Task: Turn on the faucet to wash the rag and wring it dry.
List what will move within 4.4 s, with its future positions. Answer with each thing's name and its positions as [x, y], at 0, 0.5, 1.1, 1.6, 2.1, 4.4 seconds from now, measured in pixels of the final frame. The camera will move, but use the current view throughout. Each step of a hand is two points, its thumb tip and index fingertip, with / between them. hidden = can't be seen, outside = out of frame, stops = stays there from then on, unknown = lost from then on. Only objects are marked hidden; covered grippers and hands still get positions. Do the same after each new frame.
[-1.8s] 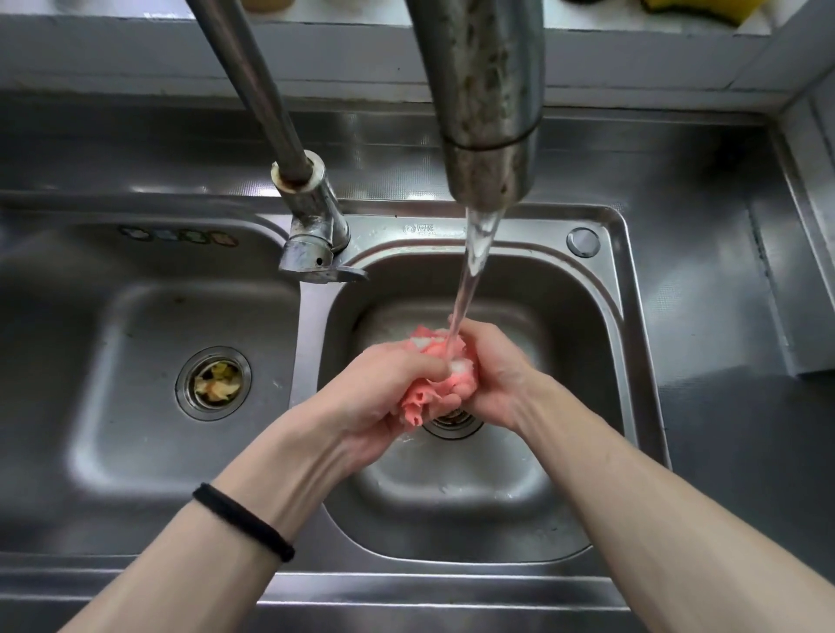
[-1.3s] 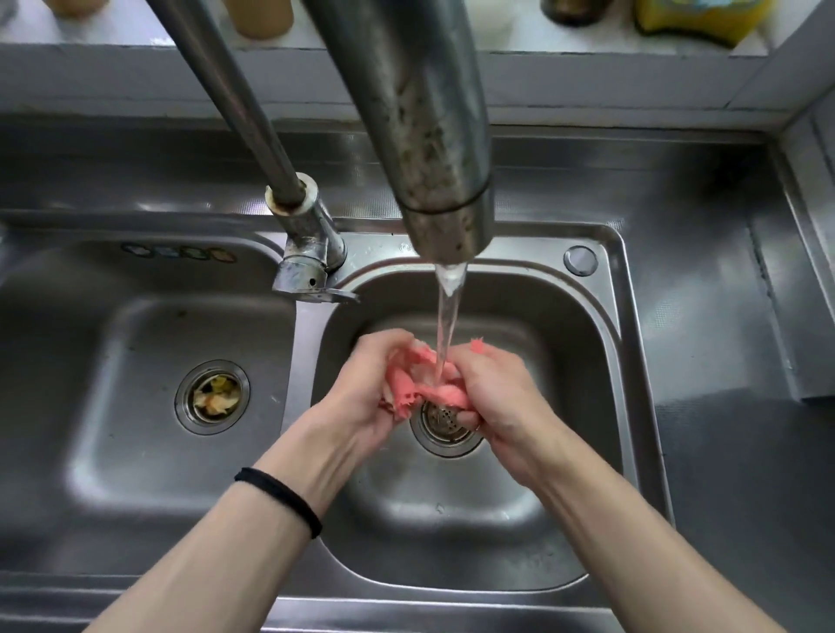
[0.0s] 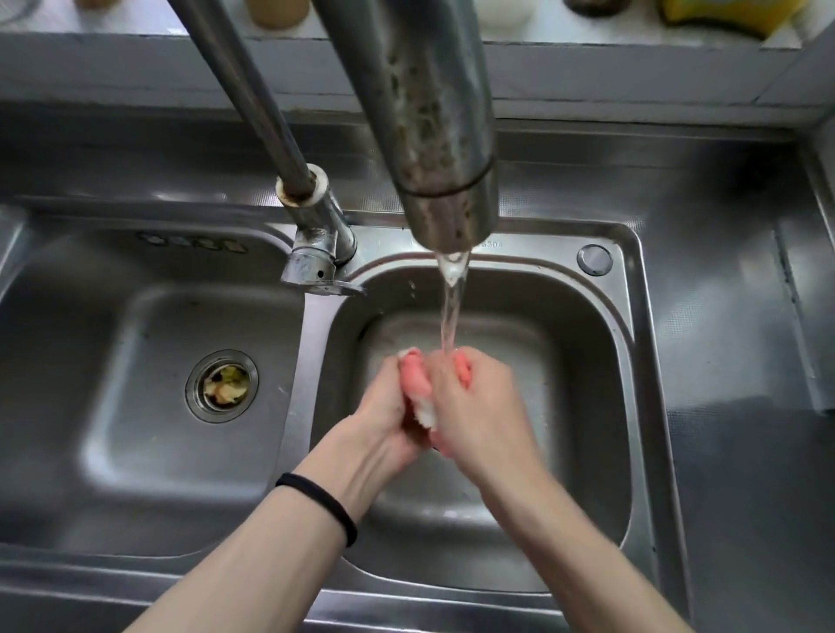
pink and white rag: [420, 388] [431, 391] [444, 396] [441, 401] [429, 417] [446, 396]

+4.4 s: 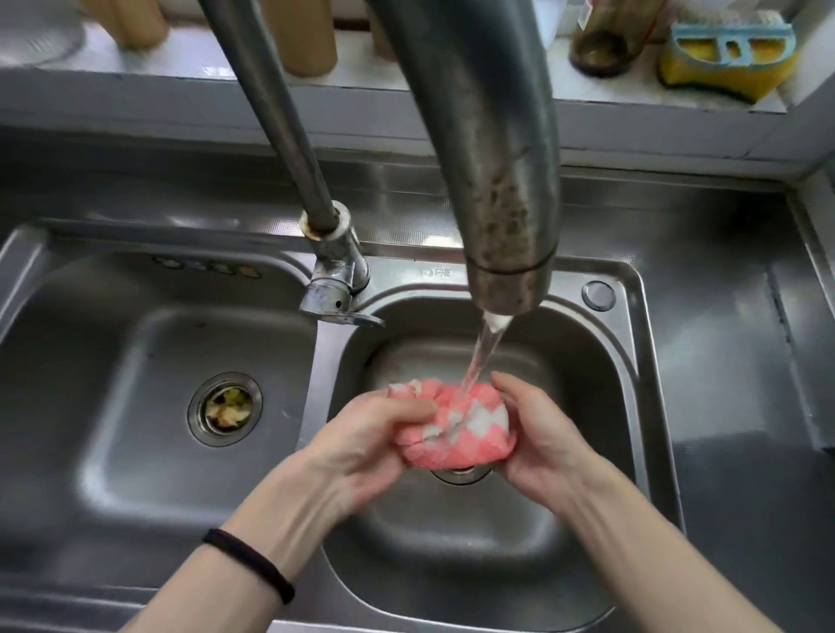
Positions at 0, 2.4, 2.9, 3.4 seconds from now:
pink and white rag: [454, 426] [459, 416] [467, 428] [476, 442]
left hand: [433, 419]/[453, 401] [424, 394]/[438, 390] unknown
right hand: [484, 381]/[450, 396] [488, 376]/[474, 394] unknown

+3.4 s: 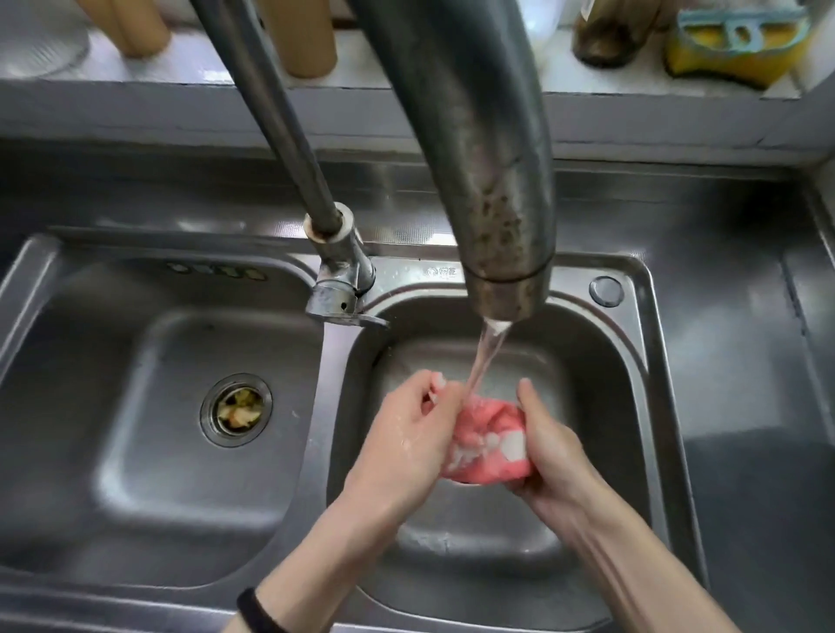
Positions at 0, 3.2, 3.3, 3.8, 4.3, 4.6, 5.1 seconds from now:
pink and white rag: [484, 441] [486, 460] [482, 456] [496, 460] [461, 472] [447, 492] [478, 516]
left hand: [457, 388]/[462, 419] [456, 416]/[475, 437] [445, 440]/[457, 442] [436, 555]/[510, 507] [471, 433]/[499, 454] [475, 514]/[503, 498] [454, 549]/[473, 529]
right hand: [509, 384]/[473, 425] [527, 393]/[518, 439] [524, 385]/[523, 421] [528, 383]/[521, 360] [465, 509]/[451, 485] [530, 526]/[495, 427] [481, 497]/[493, 520]

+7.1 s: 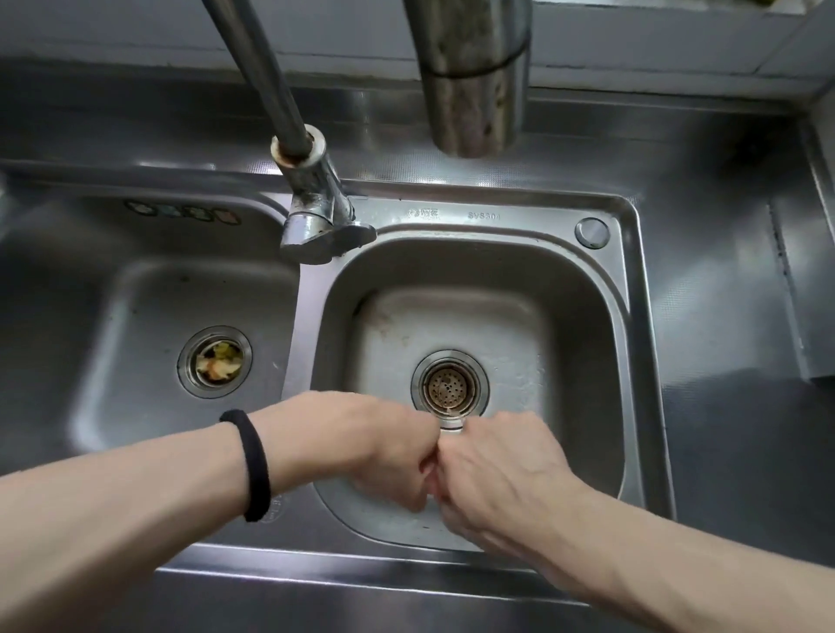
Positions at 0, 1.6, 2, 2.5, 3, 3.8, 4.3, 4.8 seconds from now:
pink and white rag: [432, 475] [464, 404] [453, 405] [467, 433] [487, 511] outside hidden hidden
left hand: [422, 482]/[403, 484] [435, 378]/[425, 366] [454, 431]/[445, 400] [440, 422]/[452, 363] [471, 492]/[416, 431] unknown
right hand: [428, 465]/[444, 463] [422, 436]/[436, 441] [474, 420]/[461, 423] [503, 429]/[485, 428] [626, 415]/[627, 438] unknown

